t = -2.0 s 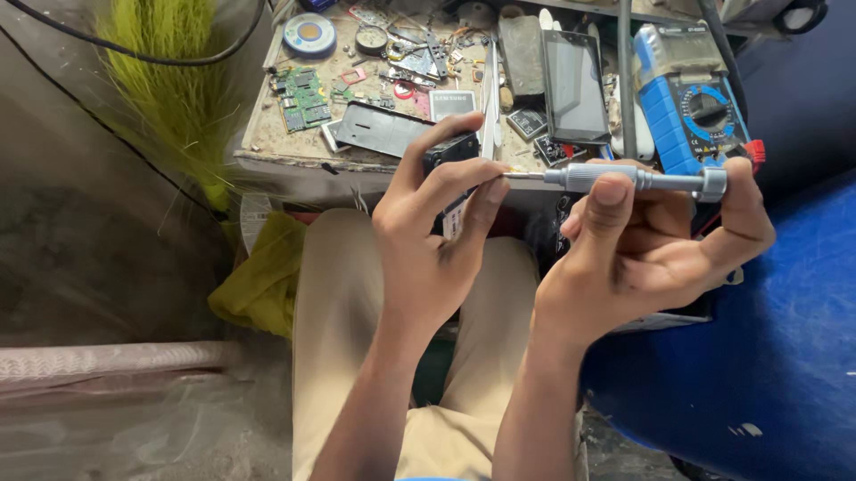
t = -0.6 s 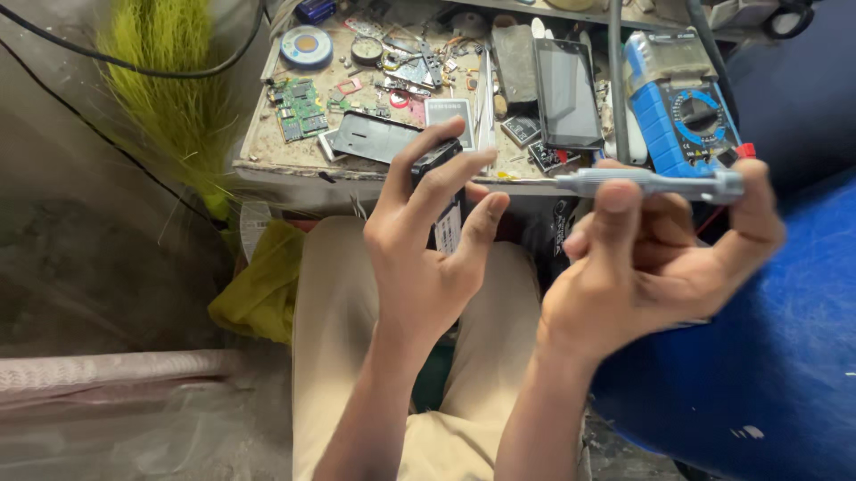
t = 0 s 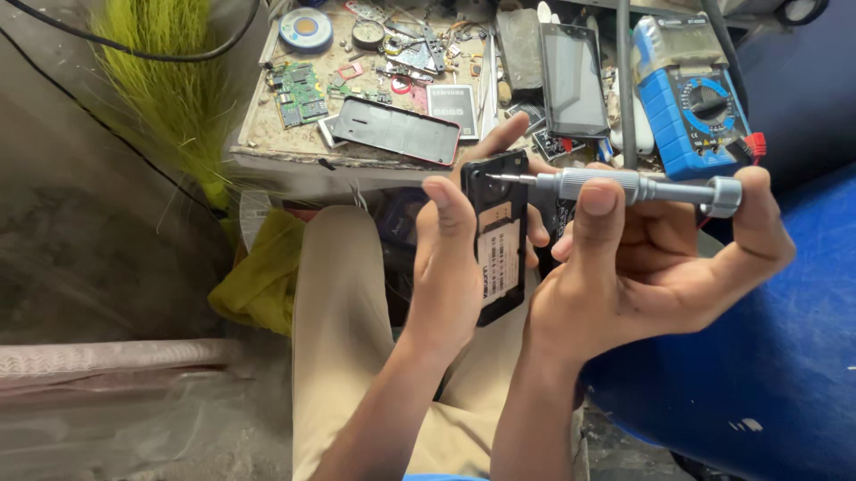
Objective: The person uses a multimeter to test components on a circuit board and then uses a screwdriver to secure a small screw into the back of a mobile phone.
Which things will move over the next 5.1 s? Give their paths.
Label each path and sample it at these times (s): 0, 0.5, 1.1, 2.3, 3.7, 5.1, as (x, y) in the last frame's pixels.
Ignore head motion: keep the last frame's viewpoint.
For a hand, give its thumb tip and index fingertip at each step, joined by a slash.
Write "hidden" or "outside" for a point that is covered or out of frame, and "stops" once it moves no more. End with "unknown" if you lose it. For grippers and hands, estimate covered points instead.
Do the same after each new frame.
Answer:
black mobile phone with open back: (496, 238) (497, 234) (485, 232) (472, 227) (426, 188) (373, 150)
silver precision screwdriver: (618, 187) (617, 191) (598, 191) (605, 169) (588, 161) (625, 123)
left hand: (424, 191)/(514, 122) (438, 193)/(506, 114) (410, 166)/(495, 115) (486, 167)/(497, 159) (480, 182)/(476, 173) (287, 95)/(369, 70)
right hand: (605, 190)/(732, 188) (609, 185)/(728, 190) (575, 195)/(705, 202) (593, 180)/(708, 165) (569, 169)/(684, 141) (627, 121)/(710, 105)

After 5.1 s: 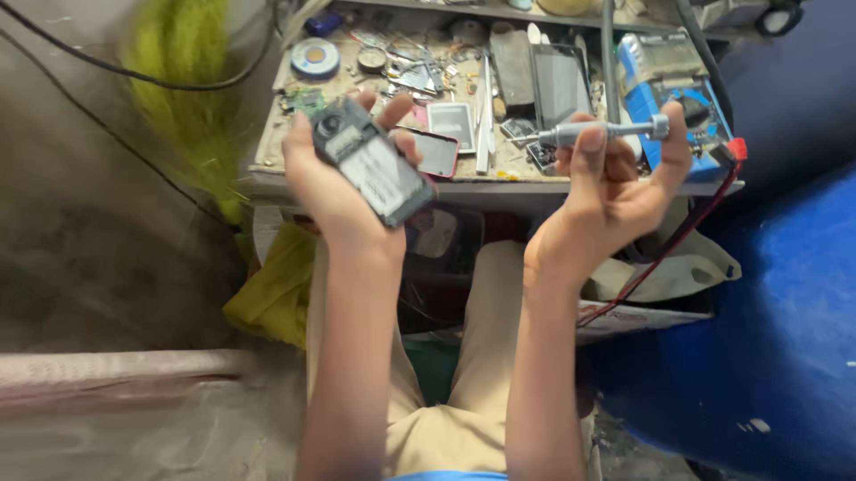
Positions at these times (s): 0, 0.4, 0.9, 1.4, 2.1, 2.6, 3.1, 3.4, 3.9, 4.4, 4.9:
black mobile phone with open back: (372, 163) (392, 34) (393, 12) (384, 26) (404, 78) (404, 76) (414, 71) stops
silver precision screwdriver: (593, 132) (551, 12) outside outside (505, 18) (495, 14) outside outside outside (458, 3) outside
left hand: (297, 117)/(367, 94) outside outside outside (348, 27)/(415, 15) (353, 23)/(430, 33) (367, 14)/outside (365, 13)/outside (366, 14)/outside (372, 15)/outside (383, 17)/outside
right hand: (592, 131)/(666, 115) (552, 5)/outside outside outside (496, 15)/outside (494, 16)/outside (460, 7)/outside (453, 4)/outside (447, 14)/outside (453, 10)/outside (459, 10)/outside

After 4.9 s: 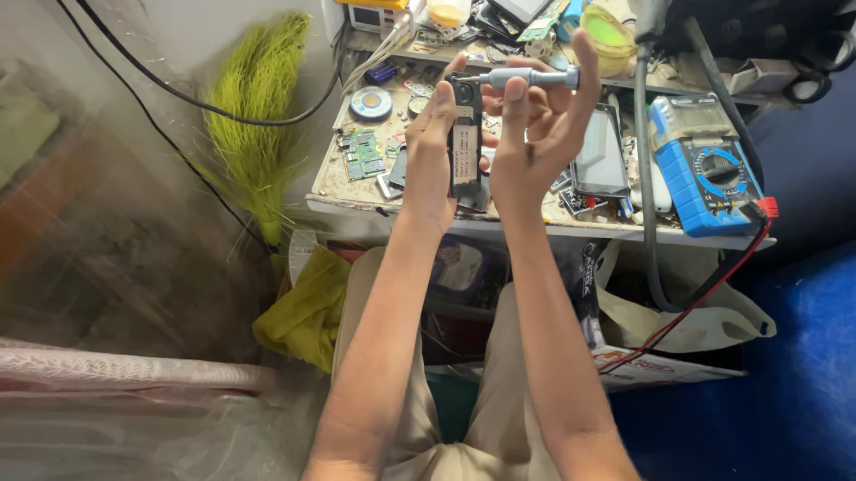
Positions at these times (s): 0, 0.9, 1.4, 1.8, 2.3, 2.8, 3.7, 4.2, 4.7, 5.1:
silver precision screwdriver: (519, 77) (515, 78) (512, 78) (515, 79) (516, 85) hidden hidden hidden (514, 95) (523, 90)
left hand: (442, 87)/(462, 55) (444, 85)/(461, 58) (446, 85)/(465, 57) (449, 84)/(469, 58) (450, 90)/(468, 60) (447, 96)/(478, 96) (448, 105)/(480, 107) (449, 104)/(480, 108) (451, 98)/(480, 92) (448, 94)/(474, 70)
right hand: (512, 86)/(577, 48) (514, 86)/(580, 43) (510, 86)/(578, 53) (520, 92)/(581, 51) (520, 95)/(579, 53) (518, 106)/(572, 74) (519, 114)/(539, 98) (519, 111)/(533, 103) (516, 103)/(568, 74) (527, 101)/(579, 72)

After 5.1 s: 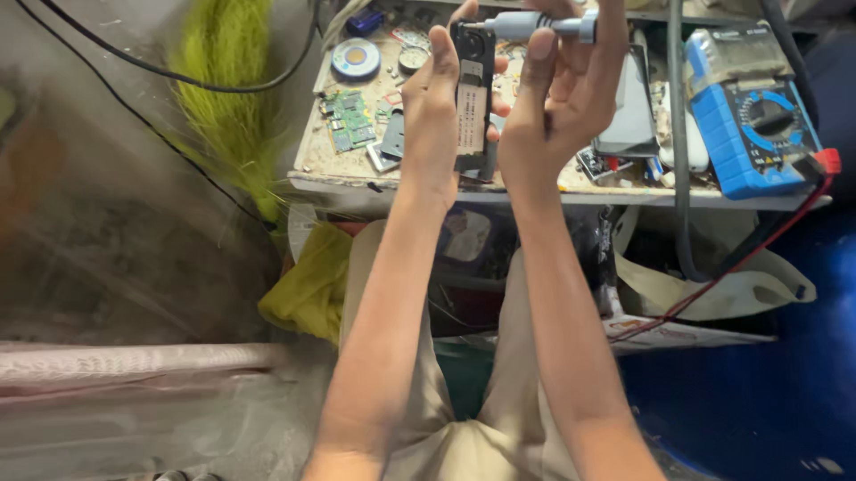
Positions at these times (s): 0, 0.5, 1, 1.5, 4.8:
black mobile phone with open back: (472, 98) (475, 100) (475, 99) (471, 104) (488, 106)
left hand: (440, 38)/(471, 5) (447, 37)/(477, 6) (448, 28)/(479, 2) (448, 26)/(484, 1) (466, 32)/(486, 10)
right hand: (537, 39)/outside (539, 30)/(583, 3) (535, 22)/(563, 12) (511, 26)/(524, 6) outside

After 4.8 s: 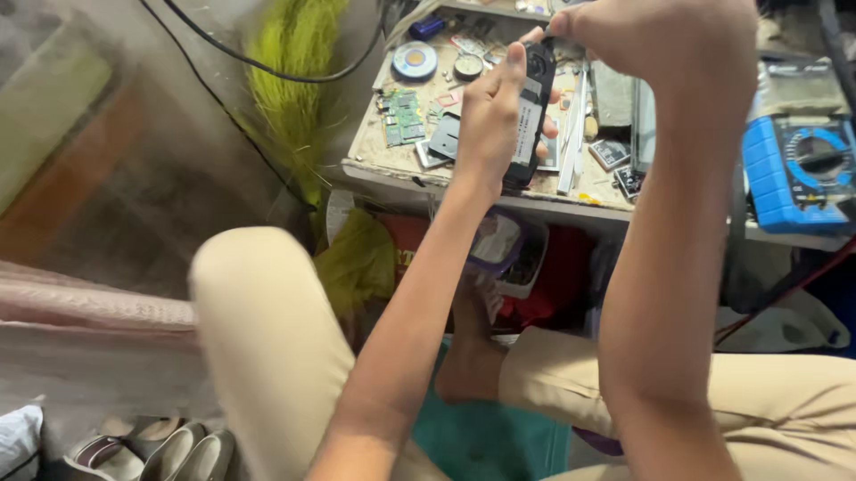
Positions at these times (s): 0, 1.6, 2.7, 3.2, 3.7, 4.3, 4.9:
black mobile phone with open back: (530, 115) (530, 114) (539, 103) (538, 100) (538, 104) (537, 110) (518, 85)
silver precision screwdriver: hidden hidden (619, 14) (598, 38) (598, 38) (600, 46) (582, 30)
left hand: (518, 43)/(541, 27) (518, 46)/(539, 31) (518, 28)/(552, 19) (521, 30)/(545, 22) (523, 34)/(545, 27) (522, 46)/(544, 38) (484, 30)/(514, 7)

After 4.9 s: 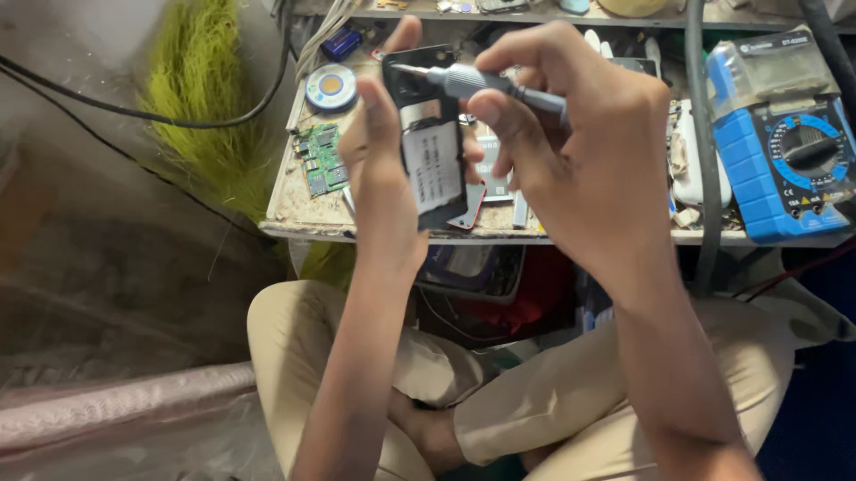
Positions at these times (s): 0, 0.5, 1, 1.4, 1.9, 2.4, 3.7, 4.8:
black mobile phone with open back: (427, 136) (382, 196) (381, 200) (389, 198) (385, 196) (388, 196) (390, 199) (316, 216)
silver precision screwdriver: (481, 86) (430, 155) (432, 166) (443, 162) (445, 164) (443, 153) (445, 161) (543, 130)
left hand: (361, 94)/(407, 29) (323, 165)/(361, 104) (341, 179)/(360, 113) (361, 183)/(366, 117) (360, 180)/(364, 116) (360, 180)/(366, 116) (359, 183)/(361, 121) (260, 213)/(269, 145)
right hand: (471, 98)/(487, 76) (412, 161)/(424, 128) (417, 153)/(425, 138) (416, 163)/(430, 136) (420, 179)/(431, 137) (420, 159)/(436, 139) (438, 153)/(452, 146) (515, 144)/(529, 115)

